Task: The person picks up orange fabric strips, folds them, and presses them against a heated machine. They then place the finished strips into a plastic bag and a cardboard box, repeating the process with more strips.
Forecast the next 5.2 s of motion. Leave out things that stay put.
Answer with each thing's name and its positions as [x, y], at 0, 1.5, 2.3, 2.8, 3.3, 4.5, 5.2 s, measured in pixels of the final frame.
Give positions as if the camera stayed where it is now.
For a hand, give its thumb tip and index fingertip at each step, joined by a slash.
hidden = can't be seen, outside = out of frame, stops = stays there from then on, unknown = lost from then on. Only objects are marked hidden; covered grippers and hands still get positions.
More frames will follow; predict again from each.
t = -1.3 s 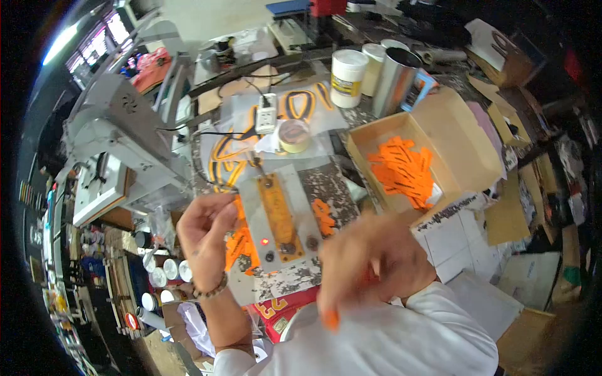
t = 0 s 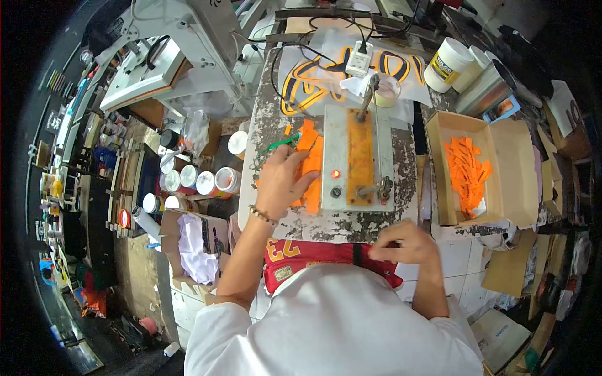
orange printed fabric strip: hidden [229, 82] [291, 309] [241, 137] [264, 74] [259, 134] [300, 212]
left hand: [314, 171]/[306, 153] [224, 82]/[240, 74] [223, 282]/[201, 269] [254, 270]/[233, 162] [268, 82]/[268, 80] [262, 144]/[262, 129] [291, 221]/[291, 213]
right hand: [374, 255]/[376, 250] [342, 244]/[348, 243] [341, 244]/[347, 241] [343, 242]/[344, 241] [343, 244]/[345, 241] [344, 244]/[346, 242] [298, 242]/[298, 219]

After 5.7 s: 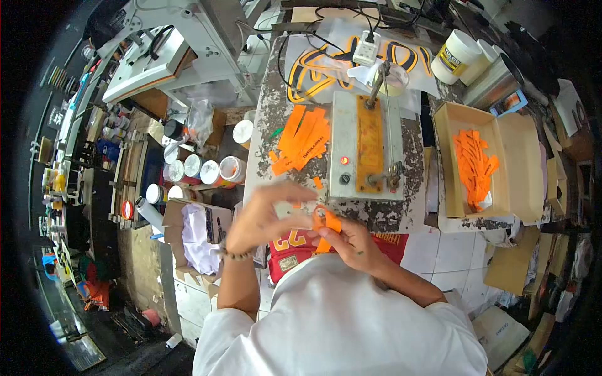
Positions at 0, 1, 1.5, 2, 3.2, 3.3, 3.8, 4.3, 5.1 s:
orange printed fabric strip: [327, 228] [313, 231] [337, 246] [310, 244] [296, 254] [297, 254] [283, 253] [286, 251] [289, 258]
clear plastic bag: hidden hidden [240, 226] [253, 217] [231, 224] [232, 224] [226, 226] stops
bunch of orange fabric strips: hidden hidden [245, 225] hidden [236, 245] [236, 245] [233, 251] [242, 243] [268, 239]
left hand: [309, 207]/[305, 188] [283, 234]/[280, 242] [250, 243]/[248, 247] [265, 224]/[263, 224] [223, 243]/[229, 235] [223, 244]/[231, 238] [216, 248]/[226, 244] [214, 245]/[227, 240] [235, 241]/[236, 238]
right hand: [324, 228]/[316, 213] [377, 237]/[373, 222] [342, 248]/[346, 244] [325, 240]/[330, 235] [257, 244]/[253, 235] [257, 243]/[252, 232] [243, 250]/[240, 240] [254, 233]/[251, 234] [268, 244]/[264, 242]

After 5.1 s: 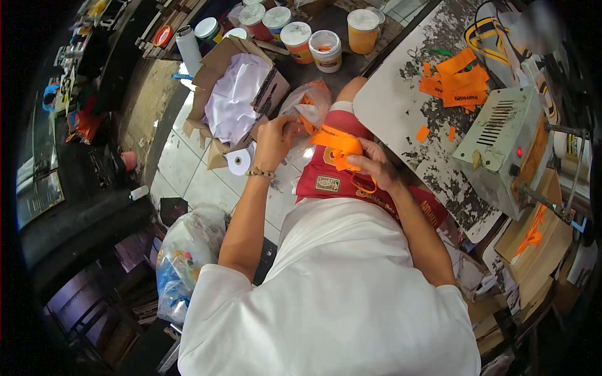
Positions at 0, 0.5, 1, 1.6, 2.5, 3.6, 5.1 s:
orange printed fabric strip: [363, 185] [365, 183] [363, 183] [346, 165] hidden [342, 109] [350, 103]
clear plastic bag: [306, 105] [306, 105] [306, 105] [306, 105] hidden [300, 94] [307, 100]
bunch of orange fabric strips: [336, 144] [343, 154] [307, 119] [306, 8] [457, 85] stops
left hand: [293, 122]/[293, 120] [328, 150]/[335, 136] [287, 107]/[290, 110] outside [444, 107]/[434, 93] [320, 98]/[319, 95] [325, 90]/[328, 85]
right hand: [351, 154]/[341, 148] [357, 155]/[344, 147] [354, 168]/[343, 158] [348, 171]/[350, 176] [358, 187]/[354, 182] [331, 102]/[339, 102] [338, 95]/[347, 96]

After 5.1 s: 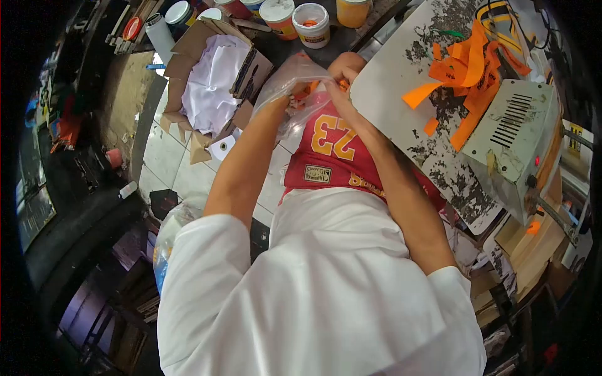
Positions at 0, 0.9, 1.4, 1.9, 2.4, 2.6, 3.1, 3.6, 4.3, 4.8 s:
orange printed fabric strip: [343, 85] [337, 87] [338, 87] [340, 86] [341, 85] [339, 95] [339, 92] [341, 99] [436, 246] [487, 233]
clear plastic bag: [293, 87] [300, 99] [299, 93] [298, 88] [296, 83] [290, 78] [293, 89] [292, 99] [413, 150] [413, 150]
bunch of orange fabric strips: [303, 91] [233, 88] [305, 31] [460, 94] stops
bunch of orange fabric strips: hidden [304, 76] [304, 76] [304, 76] [304, 76] [302, 78] [298, 84] [270, 80] [502, 87] [497, 75]
left hand: [312, 69]/[316, 62] [224, 75]/[230, 64] outside [536, 91]/[531, 58] [303, 92]/[300, 86] [312, 78]/[309, 73] [290, 73]/[293, 65] [242, 83]/[254, 70] [504, 81]/[512, 84] [510, 100]/[519, 85]
right hand: [329, 76]/[339, 77] [337, 86]/[346, 82] unknown

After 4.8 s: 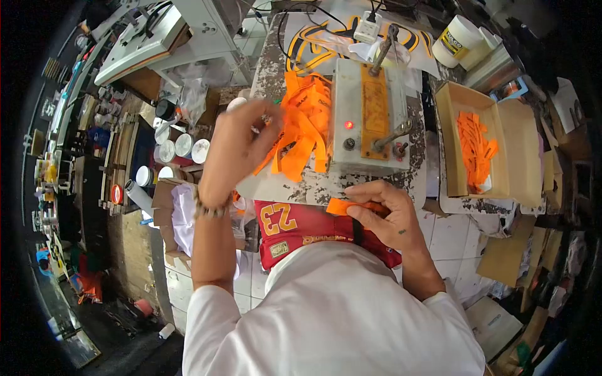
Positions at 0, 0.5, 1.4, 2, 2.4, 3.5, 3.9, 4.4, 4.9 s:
orange printed fabric strip: [350, 207] [337, 207] [340, 209] [351, 214] [349, 215] [305, 212] [317, 230] [419, 61] [403, 57]
left hand: [278, 127]/[279, 111] [299, 201]/[299, 193] [312, 216]/[305, 192] [345, 217]/[346, 206] [338, 214]/[339, 204] [270, 205]/[265, 200] [319, 245]/[317, 213] [416, 52]/[410, 39] [397, 50]/[391, 40]
right hand: [353, 207]/[349, 190] [348, 215]/[347, 198] [365, 217]/[360, 207] [375, 212]/[374, 209] [374, 211]/[374, 209] [343, 208]/[345, 196] [331, 230]/[333, 221] [451, 61]/[450, 54] [425, 54]/[421, 49]

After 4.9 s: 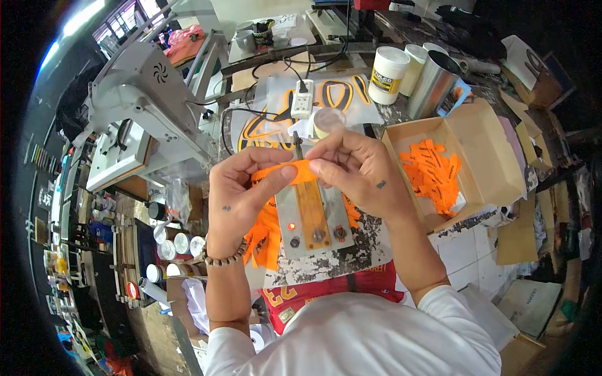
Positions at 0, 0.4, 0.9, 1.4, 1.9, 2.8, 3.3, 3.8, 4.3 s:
orange printed fabric strip: [299, 172] [296, 165] [296, 162] [296, 162] [295, 163] [315, 302] [351, 284] [313, 178] [306, 162]
left hand: [292, 170]/[287, 157] [286, 163]/[284, 153] [286, 160]/[284, 150] [286, 158]/[285, 150] [287, 161]/[286, 150] [327, 367]/[324, 360] [323, 290]/[322, 277] [296, 176]/[295, 160] [287, 162]/[286, 150]

